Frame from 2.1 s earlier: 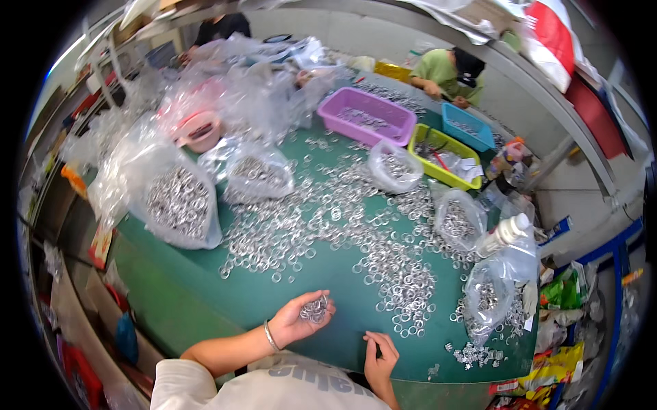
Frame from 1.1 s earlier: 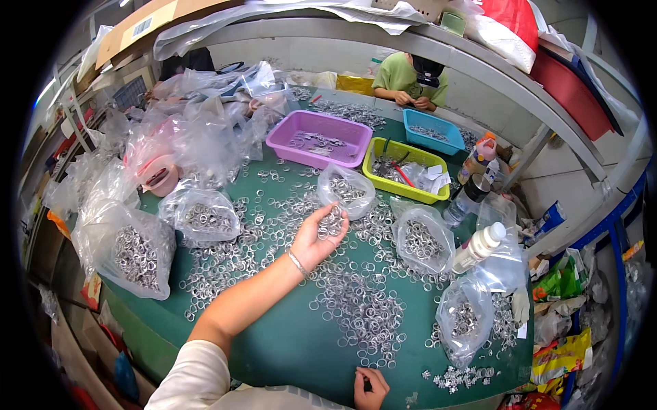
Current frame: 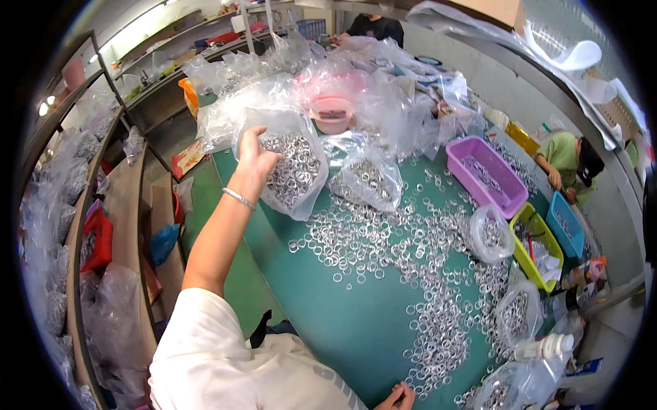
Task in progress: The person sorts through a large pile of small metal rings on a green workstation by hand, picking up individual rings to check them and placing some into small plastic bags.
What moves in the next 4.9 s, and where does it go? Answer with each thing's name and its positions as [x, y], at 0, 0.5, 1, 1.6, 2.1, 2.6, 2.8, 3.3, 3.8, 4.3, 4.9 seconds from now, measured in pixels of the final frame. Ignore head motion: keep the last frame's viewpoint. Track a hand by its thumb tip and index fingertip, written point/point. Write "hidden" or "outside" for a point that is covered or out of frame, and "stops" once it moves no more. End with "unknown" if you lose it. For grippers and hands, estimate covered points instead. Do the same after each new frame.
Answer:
small metal ring: hidden hidden hidden hidden hidden [378, 319] [384, 329] [356, 337] [354, 345] [352, 352] [352, 352]
small metal ring: hidden hidden hidden hidden [356, 298] [349, 307] [350, 306] [350, 319] [346, 330] [342, 340] [342, 340]
left hand: [263, 122]/[265, 130] [368, 278]/[383, 258] [380, 293]/[397, 292] [365, 278]/[381, 270] [349, 307]/[360, 297] [345, 316]/[352, 304] [347, 315]/[356, 304] [349, 325]/[365, 310] [345, 361]/[364, 351] [352, 288]/[369, 280] [381, 259]/[393, 244]
right hand: [397, 388]/[399, 385] [401, 367]/[414, 359] [391, 303]/[412, 288] [407, 337]/[413, 325] [393, 334]/[405, 323] [378, 329]/[383, 325] [385, 337]/[389, 336] [361, 346]/[364, 340] [385, 334]/[393, 320] [386, 310]/[389, 298] [397, 260]/[404, 242]

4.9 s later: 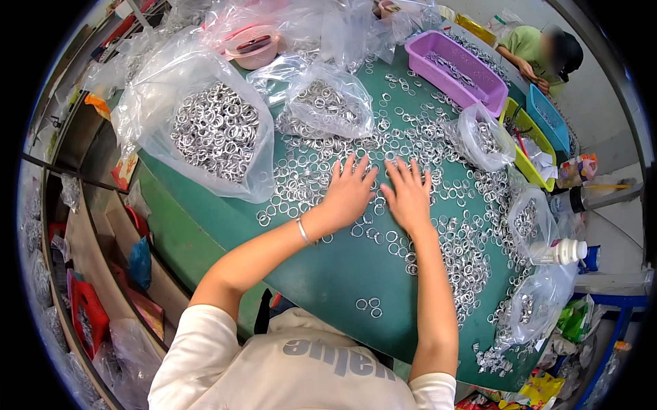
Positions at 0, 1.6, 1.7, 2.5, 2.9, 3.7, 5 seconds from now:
left hand: [366, 191]/[375, 169] [337, 279]/[363, 265] [334, 276]/[357, 262] [312, 251]/[321, 235] [334, 297]/[351, 281] [302, 202]/[305, 191] [311, 213]/[309, 207]
right hand: [385, 186]/[387, 164] [405, 250]/[408, 234] [399, 252]/[401, 236] [375, 248]/[375, 230] [334, 205]/[333, 193] [329, 210]/[331, 197] [344, 201]/[345, 193]

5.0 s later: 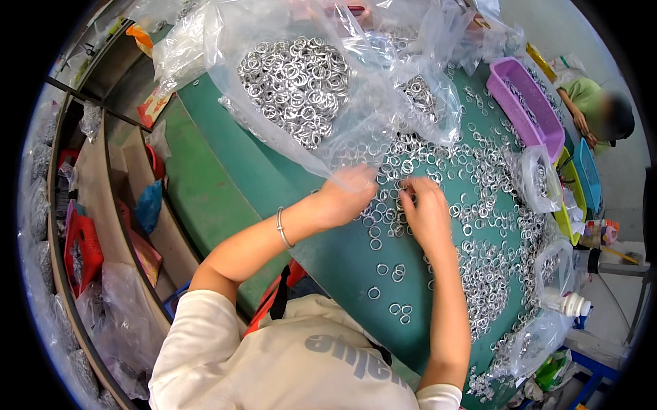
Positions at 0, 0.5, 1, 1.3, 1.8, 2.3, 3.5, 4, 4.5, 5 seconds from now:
left hand: [363, 203]/[364, 197] [367, 198]/[366, 195] [375, 273]/[378, 265] [368, 200]/[370, 193] [373, 267]/[379, 261] [374, 166]/[375, 155] [362, 252]/[371, 249] [378, 276]/[387, 268] [348, 187]/[349, 176] [352, 190]/[358, 182]
right hand: [402, 200]/[405, 193] [409, 219]/[412, 215] [399, 224]/[402, 214] [397, 209]/[399, 198] [397, 188]/[399, 185] [388, 181]/[392, 177] [372, 264]/[373, 257] [424, 222]/[425, 213] [384, 202]/[388, 196] [396, 261]/[399, 249]

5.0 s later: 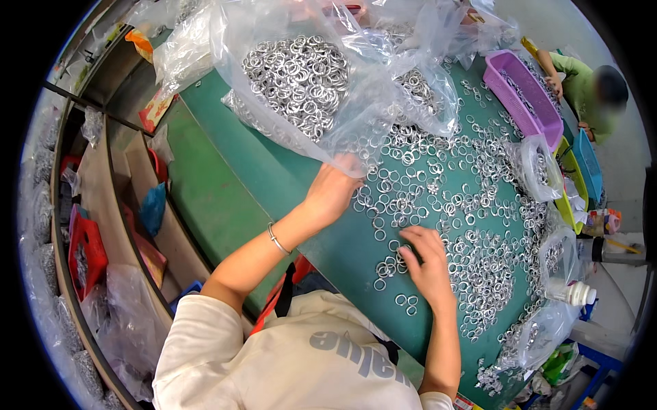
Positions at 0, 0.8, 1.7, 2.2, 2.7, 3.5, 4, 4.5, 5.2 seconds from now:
left hand: [357, 184]/[362, 176] [376, 279]/[394, 269] [334, 232]/[334, 225] [336, 199]/[339, 187] [330, 219]/[332, 211] [345, 239]/[348, 231] [346, 203]/[352, 191] [339, 190]/[346, 170] [358, 204]/[375, 176]
right hand: [402, 253]/[404, 240] [404, 292]/[403, 274] [411, 288]/[413, 276] [395, 256]/[396, 244] [364, 207]/[368, 203] [401, 231]/[402, 221] [398, 213]/[404, 199] [394, 197]/[397, 179] [469, 281]/[478, 267]

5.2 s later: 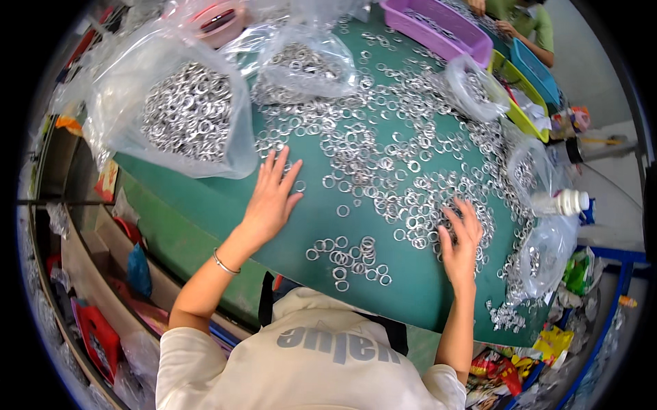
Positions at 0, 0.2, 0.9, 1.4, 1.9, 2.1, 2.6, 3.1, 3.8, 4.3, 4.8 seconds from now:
left hand: [296, 194]/[300, 161] [304, 177]/[313, 151] [407, 235]/[419, 224] [420, 194]/[427, 190] [410, 222]/[426, 209] [397, 202]/[413, 191] [424, 231]/[444, 222] [415, 220]/[424, 213] [403, 202]/[417, 199] [379, 230]/[406, 221] [401, 214]/[413, 203]
right hand: [440, 229]/[443, 212] [449, 253]/[458, 238] [413, 274]/[418, 267] [432, 275]/[454, 257] [408, 247]/[426, 221] [413, 257]/[418, 241] [463, 250]/[468, 249] [444, 242]/[452, 226] [435, 218]/[449, 197] [418, 269]/[423, 250] [450, 215]/[457, 203]

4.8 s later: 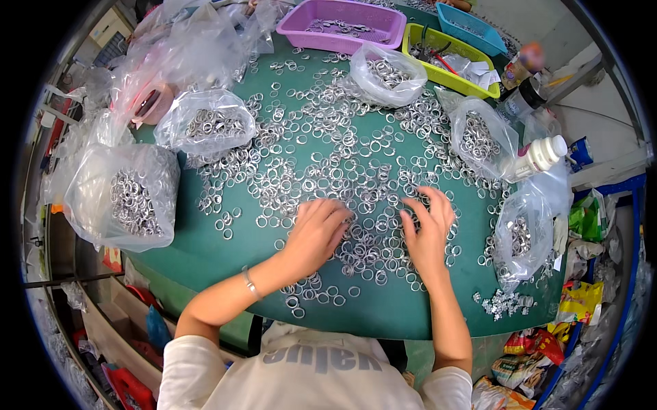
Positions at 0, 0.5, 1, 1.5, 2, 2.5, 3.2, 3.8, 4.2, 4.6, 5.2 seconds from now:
left hand: [345, 231]/[352, 216] [360, 211]/[360, 204] [328, 282]/[333, 268] [328, 280]/[340, 268] [316, 225]/[324, 218] [322, 247]/[323, 243] [338, 300]/[351, 286] [336, 289]/[348, 274] [311, 203]/[317, 188] [333, 260]/[345, 240] [341, 303]/[354, 292]
right hand: [401, 215]/[405, 201] [400, 223]/[402, 219] [356, 276]/[356, 266] [402, 251]/[402, 241] [378, 234]/[381, 230] [390, 245]/[391, 243] [386, 256]/[385, 243] [381, 261]/[383, 253] [401, 265]/[403, 254] [359, 286]/[357, 275] [414, 278]/[420, 272]

